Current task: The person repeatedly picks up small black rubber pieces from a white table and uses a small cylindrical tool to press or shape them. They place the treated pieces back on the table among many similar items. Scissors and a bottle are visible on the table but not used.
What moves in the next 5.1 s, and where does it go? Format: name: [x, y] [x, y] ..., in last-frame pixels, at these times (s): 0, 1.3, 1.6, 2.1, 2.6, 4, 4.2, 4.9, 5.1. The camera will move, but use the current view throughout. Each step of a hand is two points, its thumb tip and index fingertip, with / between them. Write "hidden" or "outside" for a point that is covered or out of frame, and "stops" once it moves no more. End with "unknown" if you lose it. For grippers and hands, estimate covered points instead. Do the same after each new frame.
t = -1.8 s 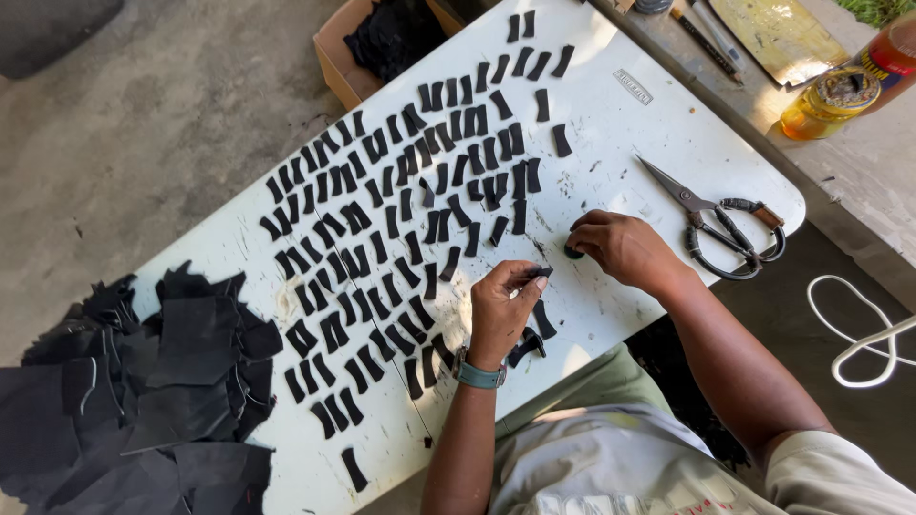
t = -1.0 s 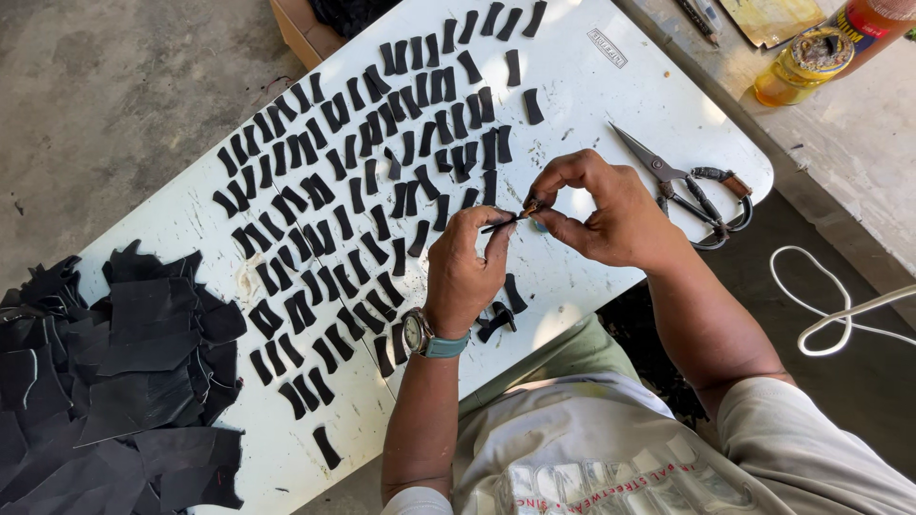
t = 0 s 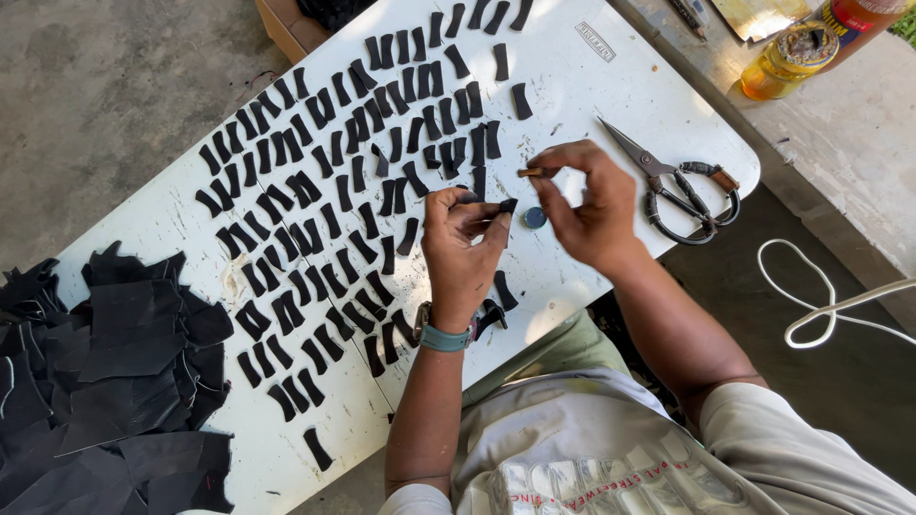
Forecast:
small brown cylindrical tool: [531, 172] [514, 101] [528, 170] [515, 199] [509, 232] hidden hidden [523, 244] [517, 229]
small black rubber piece: [494, 207] [532, 249] [499, 233] [498, 229] [486, 220] [475, 230] [476, 229] [491, 222] [492, 226]
left hand: [505, 217]/[473, 198] [530, 242]/[497, 220] [492, 239]/[484, 215] [493, 242]/[478, 211] [478, 235]/[463, 203] [470, 245]/[454, 216] [469, 245]/[456, 217] [485, 239]/[472, 203] [485, 243]/[473, 210]
right hand: [532, 177]/[546, 157] [530, 101]/[537, 89] [533, 177]/[540, 165] [516, 211]/[552, 180] [513, 246]/[537, 215] [544, 206]/[538, 202] [541, 206]/[537, 203] [533, 256]/[539, 235] [521, 242]/[536, 214]

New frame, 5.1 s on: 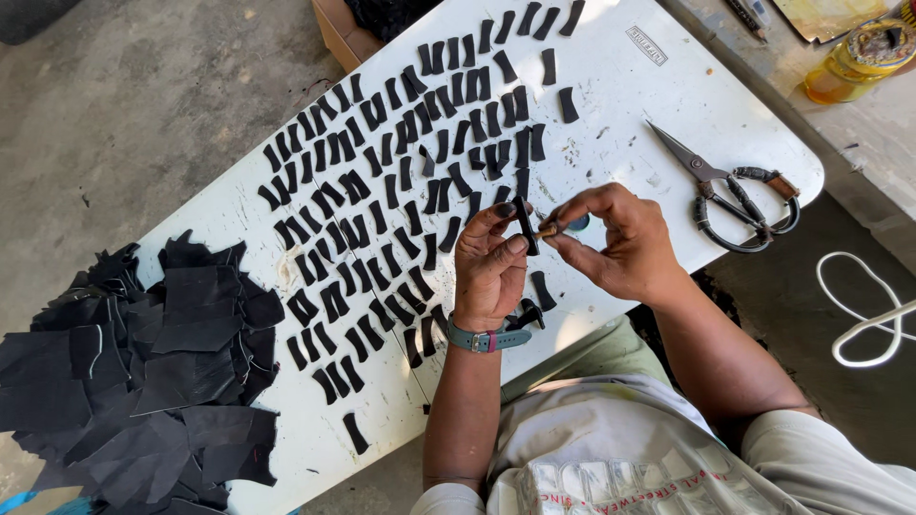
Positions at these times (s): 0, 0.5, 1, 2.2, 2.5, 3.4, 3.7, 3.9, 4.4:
small brown cylindrical tool: [550, 229] [561, 249] [551, 247] [539, 221] [538, 222] [549, 242] [548, 230] [547, 235] [548, 240]
small black rubber piece: [525, 226] [500, 220] [512, 217] [509, 221] [509, 221] [516, 223] [515, 219] [516, 218] [511, 223]
left hand: [518, 243]/[508, 210] [498, 230]/[478, 200] [510, 223]/[488, 198] [506, 229]/[492, 204] [507, 228]/[491, 202] [514, 235]/[484, 203] [502, 236]/[497, 219] stops
right hand: [553, 242]/[569, 215] [566, 260]/[576, 227] [560, 256]/[567, 229] [540, 228]/[565, 208] [540, 228]/[564, 211] [557, 248]/[550, 235] [557, 239]/[562, 222] [553, 246]/[570, 217] [581, 204]/[575, 195]

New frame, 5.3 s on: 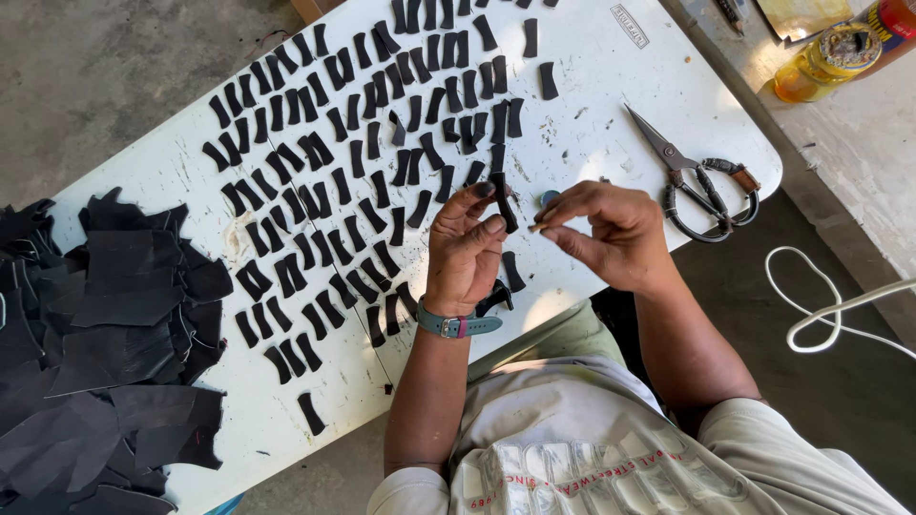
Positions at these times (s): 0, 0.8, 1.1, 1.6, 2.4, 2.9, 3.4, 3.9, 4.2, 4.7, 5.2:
small brown cylindrical tool: [538, 226] [527, 202] [531, 191] [516, 205] [595, 127] outside outside outside outside [599, 26] [580, 68]
small black rubber piece: [502, 203] [514, 212] [509, 216] [502, 212] [491, 161] [529, 33] outside outside [558, 8] [539, 12] [539, 12]
left hand: [495, 224]/[484, 189] [503, 232]/[496, 195] [499, 236]/[491, 197] [493, 232]/[487, 194] [489, 177]/[461, 152] [552, 34]/[521, 16] outside [576, 6]/outside outside [523, 45]/[516, 40] [538, 92]/[533, 90]
right hand: [550, 238]/[551, 224] [531, 215]/[562, 188] [540, 202]/[576, 178] [522, 216]/[551, 188] [596, 136]/[634, 115] outside outside outside outside [602, 22]/[603, 17] [582, 60]/[583, 55]

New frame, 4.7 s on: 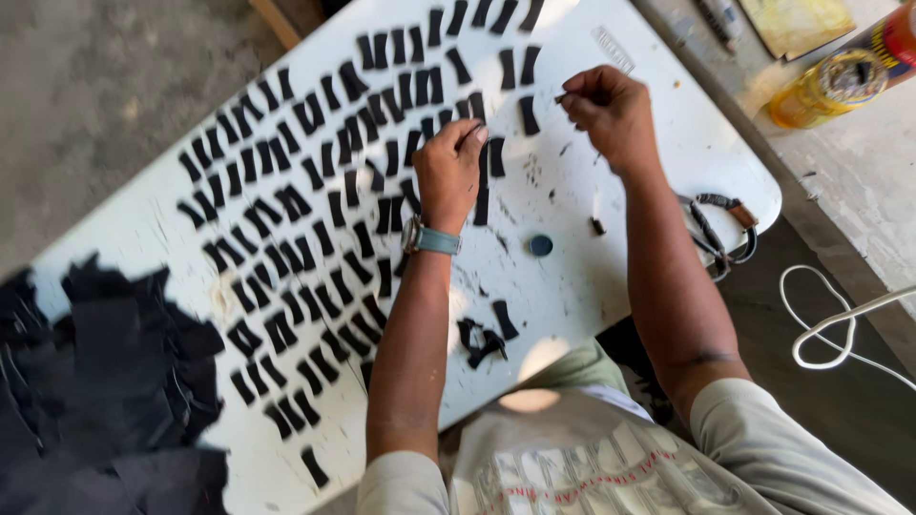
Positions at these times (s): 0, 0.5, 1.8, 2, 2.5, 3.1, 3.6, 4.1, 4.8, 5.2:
small brown cylindrical tool: [564, 99] [549, 134] [580, 114] stops
small black rubber piece: hidden hidden hidden hidden hidden hidden [372, 100] [374, 115] [384, 9] [311, 22]
left hand: [483, 128]/[476, 122] [501, 184]/[496, 178] [491, 191]/[493, 181] [439, 161]/[440, 143] [417, 145]/[408, 125] [352, 123]/[349, 113] [346, 96]/[338, 83] [355, 98]/[346, 85] outside [290, 4]/outside
right hand: [567, 96]/[568, 90] [549, 129]/[550, 123] [560, 98]/[562, 73] [465, 54]/[460, 11] [387, 38]/outside [349, 88]/[327, 64] outside outside outside outside

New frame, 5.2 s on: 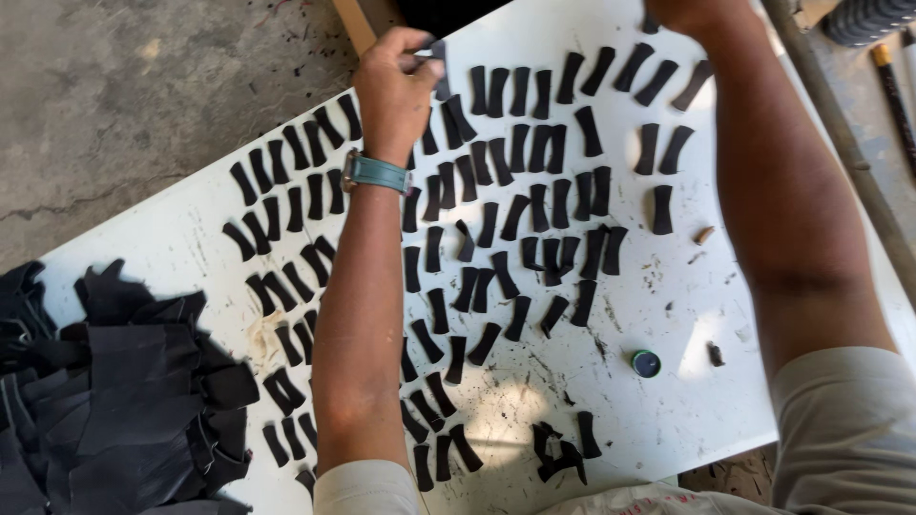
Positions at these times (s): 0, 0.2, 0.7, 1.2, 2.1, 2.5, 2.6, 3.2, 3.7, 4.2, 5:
small black rubber piece: [439, 69] [412, 73] [409, 72] [434, 108] stops
small black rubber piece: [651, 19] [663, 11] [442, 70] [434, 90] [467, 121] stops
left hand: [440, 60]/[429, 35] [405, 64]/[399, 49] [402, 74]/[396, 57] [550, 307]/[551, 294] [670, 412]/[682, 396] [668, 391]/[679, 377] [669, 384]/[674, 373] [648, 333]/[656, 319] [529, 181]/[528, 155] [563, 279]/[542, 216] [531, 308]/[518, 250]
right hand: [626, 1]/outside outside [456, 54]/[453, 35] [427, 57]/[429, 40] [615, 168]/[614, 162] [638, 200]/[638, 195] [638, 203]/[639, 200] [654, 202]/[648, 195] [619, 324]/[598, 266] [615, 408]/[585, 301] [591, 491]/[570, 356]

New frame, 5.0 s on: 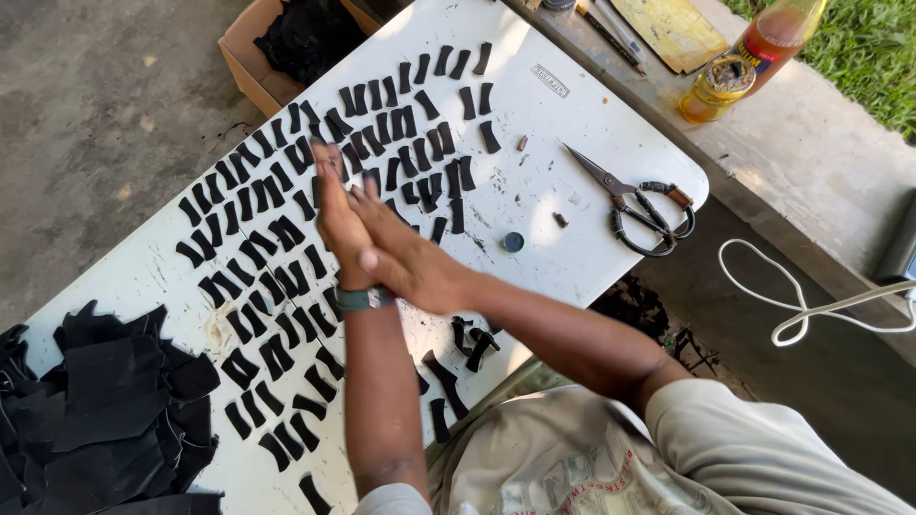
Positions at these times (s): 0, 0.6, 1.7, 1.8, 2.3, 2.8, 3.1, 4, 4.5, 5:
left hand: [334, 177]/[324, 151] [321, 186]/[327, 152] [454, 202]/[466, 192] [453, 193]/[483, 183] [443, 209]/[439, 154] [466, 224]/[466, 157] [602, 260]/[564, 186] [483, 233]/[477, 180] [549, 244]/[554, 201] [518, 234]/[526, 252]
right hand: [365, 245]/[356, 186] [383, 234]/[357, 187] [570, 158]/[565, 143] [559, 180]/[552, 156] [493, 284]/[467, 196] [511, 184]/[511, 153] [612, 159]/[572, 180] [515, 243]/[474, 175] [550, 193]/[539, 114] [616, 149]/[629, 170]

